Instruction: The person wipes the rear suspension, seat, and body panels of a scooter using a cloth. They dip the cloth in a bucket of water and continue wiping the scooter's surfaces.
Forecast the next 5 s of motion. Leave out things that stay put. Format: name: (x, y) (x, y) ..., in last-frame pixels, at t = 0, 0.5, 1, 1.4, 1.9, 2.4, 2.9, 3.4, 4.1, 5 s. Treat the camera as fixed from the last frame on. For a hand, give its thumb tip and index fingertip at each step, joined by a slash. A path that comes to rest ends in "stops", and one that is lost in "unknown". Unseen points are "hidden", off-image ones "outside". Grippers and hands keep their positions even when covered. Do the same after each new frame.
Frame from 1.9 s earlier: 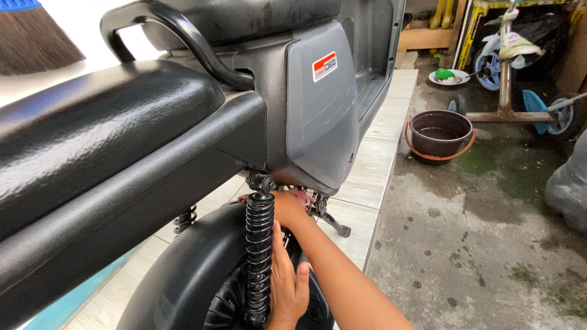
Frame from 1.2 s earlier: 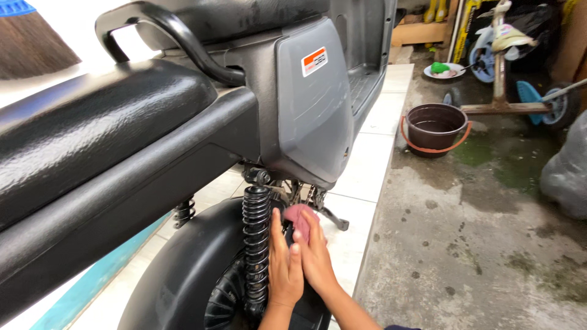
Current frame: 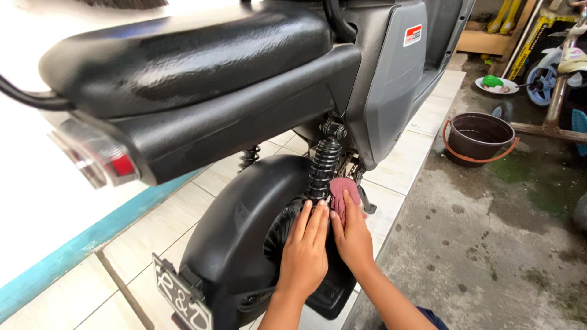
pink cloth: (344, 195) (342, 263) (342, 259) (323, 286) (333, 210) (319, 264) (313, 251) (308, 248) (334, 213) (326, 272)
left hand: (321, 237)/(325, 208) (319, 239)/(327, 220) (329, 234)/(326, 222) (322, 222)/(325, 216) (308, 213)/(324, 207) (265, 230)/(291, 210) (296, 246)/(296, 228) (293, 258)/(296, 231) (292, 257)/(293, 232) (300, 262)/(299, 236)
right hand: (333, 215)/(346, 193) (337, 311)/(321, 295) (323, 305)/(312, 282) (338, 310)/(320, 295) (330, 221)/(328, 202) (316, 280)/(313, 257) (307, 260)/(308, 238) (305, 245)/(312, 236) (328, 225)/(332, 197) (337, 289)/(325, 269)

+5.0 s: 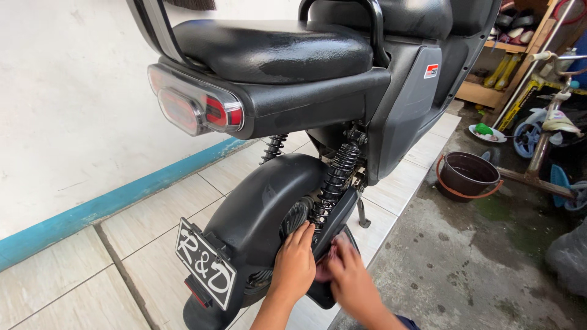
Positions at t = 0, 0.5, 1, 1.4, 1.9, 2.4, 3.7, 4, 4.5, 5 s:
pink cloth: (328, 263) (353, 228) (345, 256) (352, 224) (339, 232) (356, 187) (275, 163) (269, 154) (293, 162) (274, 163)
left hand: (309, 248)/(310, 225) (316, 254)/(319, 233) (318, 257)/(319, 234) (317, 258)/(319, 233) (317, 263)/(320, 228) (316, 236)/(316, 204) (289, 223)/(280, 196) (288, 225)/(282, 199) (286, 177)/(272, 160) (266, 176)/(251, 157)
right hand: (336, 279)/(328, 259) (355, 223)/(358, 211) (350, 272)/(353, 250) (360, 231)/(355, 214) (331, 244)/(331, 224) (362, 188)/(358, 187) (272, 175)/(264, 162) (262, 156)/(271, 159) (275, 186)/(276, 166) (271, 177)/(268, 164)

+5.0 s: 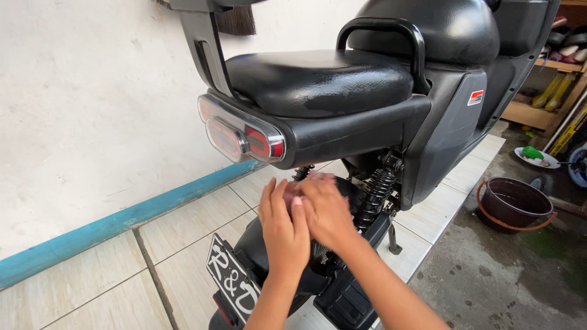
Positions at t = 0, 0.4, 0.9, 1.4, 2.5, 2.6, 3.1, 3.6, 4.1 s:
pink cloth: (305, 185) (306, 206) (311, 201) (302, 211) (323, 215) (325, 212) (313, 199) (297, 208) (292, 199)
left hand: (297, 199)/(283, 180) (281, 199)/(282, 180) (329, 217)/(316, 190) (316, 244)/(314, 210) (333, 230)/(338, 199) (335, 223)/(337, 192) (322, 207)/(286, 195) (309, 199)/(299, 182) (295, 196)/(275, 203)
right hand: (302, 199)/(299, 185) (294, 234)/(316, 187) (348, 209)/(346, 186) (344, 210)/(345, 189) (350, 204)/(348, 187) (349, 204)/(350, 188) (350, 209)/(348, 189) stops

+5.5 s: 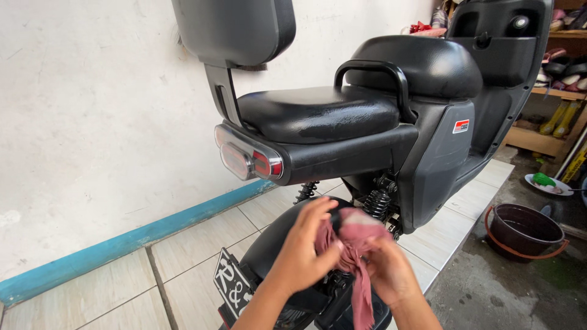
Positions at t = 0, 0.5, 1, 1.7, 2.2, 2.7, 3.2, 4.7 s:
pink cloth: (353, 243) (367, 203) (380, 284) (352, 314) (407, 161) (399, 182) (388, 185) (359, 218)
left hand: (337, 243)/(333, 204) (316, 216)/(307, 200) (315, 219)/(306, 202) (332, 225)/(333, 194) (336, 235)/(341, 206) (384, 249)/(406, 229) (337, 218)/(330, 186) (333, 213)/(333, 211)
right hand: (373, 237)/(366, 227) (360, 220)/(364, 197) (357, 319)/(373, 313) (336, 306)/(343, 288) (394, 160)/(418, 128) (392, 189)/(405, 166) (377, 201)/(395, 166) (345, 242)/(345, 217)

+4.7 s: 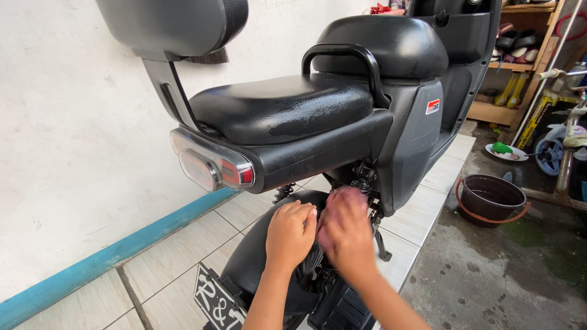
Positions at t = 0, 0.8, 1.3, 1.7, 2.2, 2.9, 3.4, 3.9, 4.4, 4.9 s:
pink cloth: (341, 213) (341, 222) (380, 185) (365, 126) (318, 126) (235, 135) (228, 100) (207, 97) (355, 123) (332, 123)
left hand: (314, 211)/(314, 209) (313, 212)/(310, 201) (300, 227)/(313, 221) (303, 225)/(312, 221) (281, 214)/(265, 187) (113, 170)/(156, 130) (124, 156)/(156, 121) (140, 177)/(154, 134) (247, 139)/(255, 130) (292, 94)/(290, 93)
right hand: (329, 239)/(327, 213) (327, 246)/(328, 224) (376, 203)/(379, 174) (359, 149)/(359, 105) (302, 164)/(303, 109) (234, 212)/(212, 163) (181, 79)/(179, 74) (214, 125)/(199, 114) (351, 124)/(338, 86) (306, 159)/(304, 114)

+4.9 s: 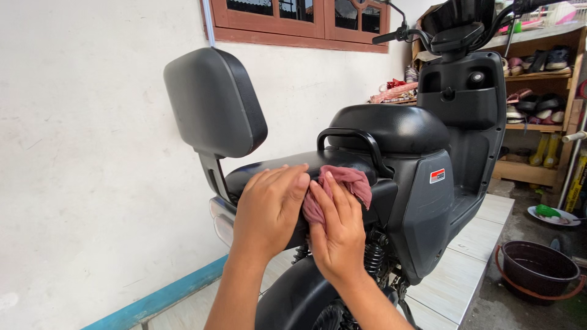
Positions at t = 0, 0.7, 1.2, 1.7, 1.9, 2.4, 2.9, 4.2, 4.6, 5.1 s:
pink cloth: (338, 191) (357, 208) (336, 217) (393, 198) (390, 188) (398, 181) (380, 179) (411, 211) (410, 198) (424, 190)
left hand: (304, 177)/(305, 171) (248, 170)/(290, 148) (286, 191)/(302, 164) (365, 205)/(340, 175) (370, 200)/(342, 171) (347, 186)/(334, 158) (353, 186)/(334, 160) (356, 189)/(336, 159) (385, 250)/(378, 225) (347, 250)/(339, 232)
right hand: (319, 218)/(316, 185) (345, 209)/(346, 185) (308, 240)/(308, 210) (386, 184)/(395, 169) (380, 179)/(386, 173) (390, 173)/(398, 160) (379, 146)/(382, 121) (400, 202)/(402, 181) (395, 204)/(401, 180) (437, 163)/(438, 156)

